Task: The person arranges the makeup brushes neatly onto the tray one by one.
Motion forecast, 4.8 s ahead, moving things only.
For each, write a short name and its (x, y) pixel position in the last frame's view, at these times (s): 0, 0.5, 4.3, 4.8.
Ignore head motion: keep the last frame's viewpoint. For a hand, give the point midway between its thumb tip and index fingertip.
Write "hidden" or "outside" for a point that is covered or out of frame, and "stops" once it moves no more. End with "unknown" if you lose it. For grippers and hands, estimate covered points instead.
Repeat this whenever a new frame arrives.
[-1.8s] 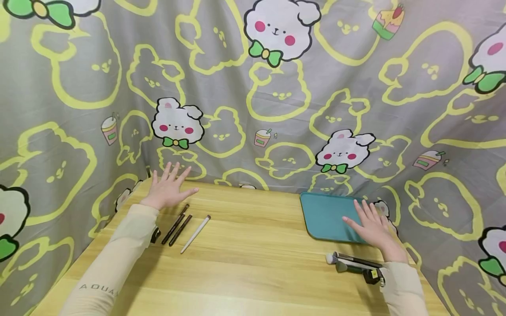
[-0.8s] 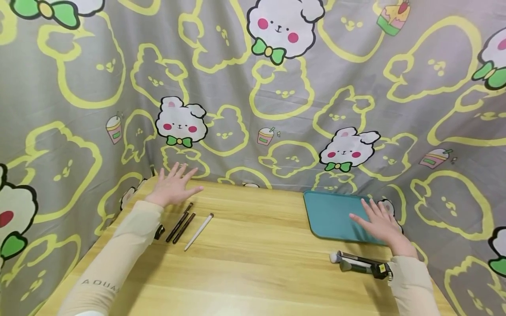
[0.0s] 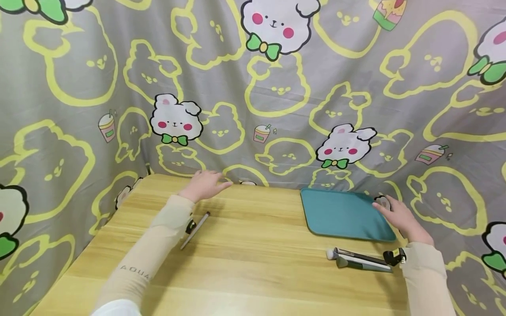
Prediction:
teal tray: (345, 215) (345, 215) (309, 211) (296, 210)
left hand: (228, 180) (267, 191) (270, 225) (255, 224)
right hand: (384, 200) (395, 207) unknown

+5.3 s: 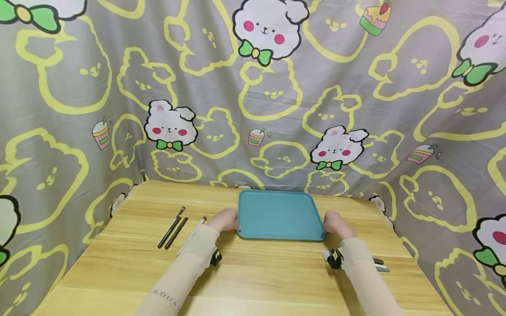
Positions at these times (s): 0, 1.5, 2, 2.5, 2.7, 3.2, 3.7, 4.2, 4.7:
teal tray: (279, 215) (262, 225) stops
black makeup brush with silver ferrule: (376, 261) (376, 261) (376, 261) (376, 261) (376, 261) (376, 261) (376, 261) (344, 249) (345, 249)
left hand: (238, 230) (215, 241) stops
right hand: (330, 231) (314, 243) (314, 244) (316, 237) (322, 233) (344, 239) (352, 252) (355, 257) (353, 257)

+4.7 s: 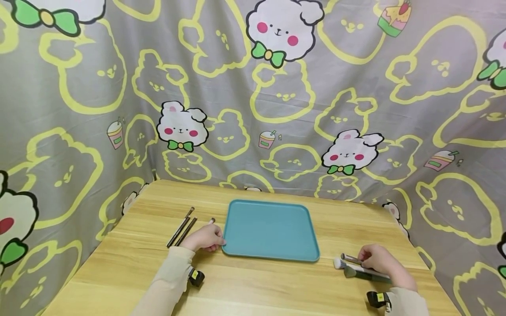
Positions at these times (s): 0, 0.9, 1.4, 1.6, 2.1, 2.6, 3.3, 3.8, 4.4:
black makeup brush with silver ferrule: (366, 263) (367, 262) (365, 254) (364, 251) (363, 245) (354, 235) (336, 224) (318, 218) (308, 222)
right hand: (365, 265) (364, 262) (360, 254) (359, 251) (359, 243) (350, 231) (334, 218) (317, 212) (308, 218)

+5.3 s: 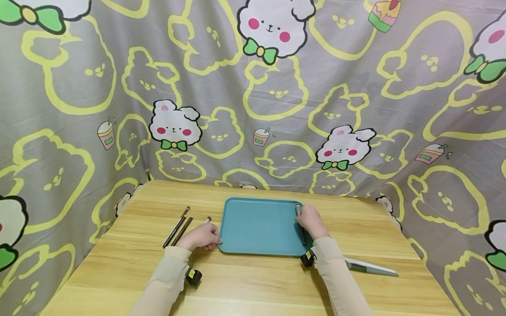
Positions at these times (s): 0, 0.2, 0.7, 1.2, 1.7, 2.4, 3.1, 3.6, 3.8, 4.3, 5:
right hand: (301, 220) (301, 221) (301, 221) (300, 221) (301, 221) (308, 212) (330, 211) (342, 223) (348, 230) (360, 250) (357, 262)

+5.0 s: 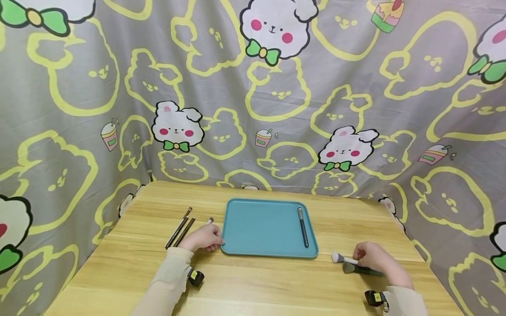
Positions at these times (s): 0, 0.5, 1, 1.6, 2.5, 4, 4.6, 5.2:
large white makeup brush: (364, 264) (366, 265) (366, 263) (368, 258) (368, 254) (345, 238) (328, 233) (312, 227)
right hand: (361, 263) (359, 263) (360, 260) (362, 255) (358, 251) (333, 231) (322, 225) (309, 220)

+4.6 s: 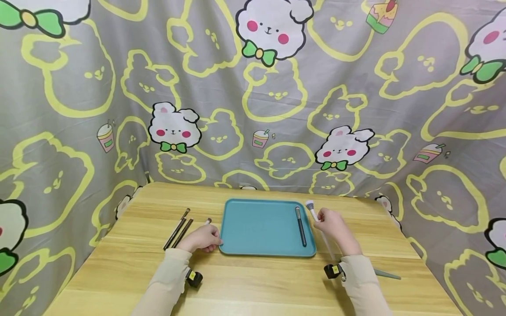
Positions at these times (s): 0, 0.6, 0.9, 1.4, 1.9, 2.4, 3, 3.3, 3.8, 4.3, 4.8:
large white makeup brush: (323, 232) (307, 226) (300, 224) (294, 224) (291, 225) stops
right hand: (319, 224) (306, 219) (301, 218) (295, 219) (292, 219) (290, 220) (289, 220) (289, 219) (289, 220) (290, 220) (295, 215)

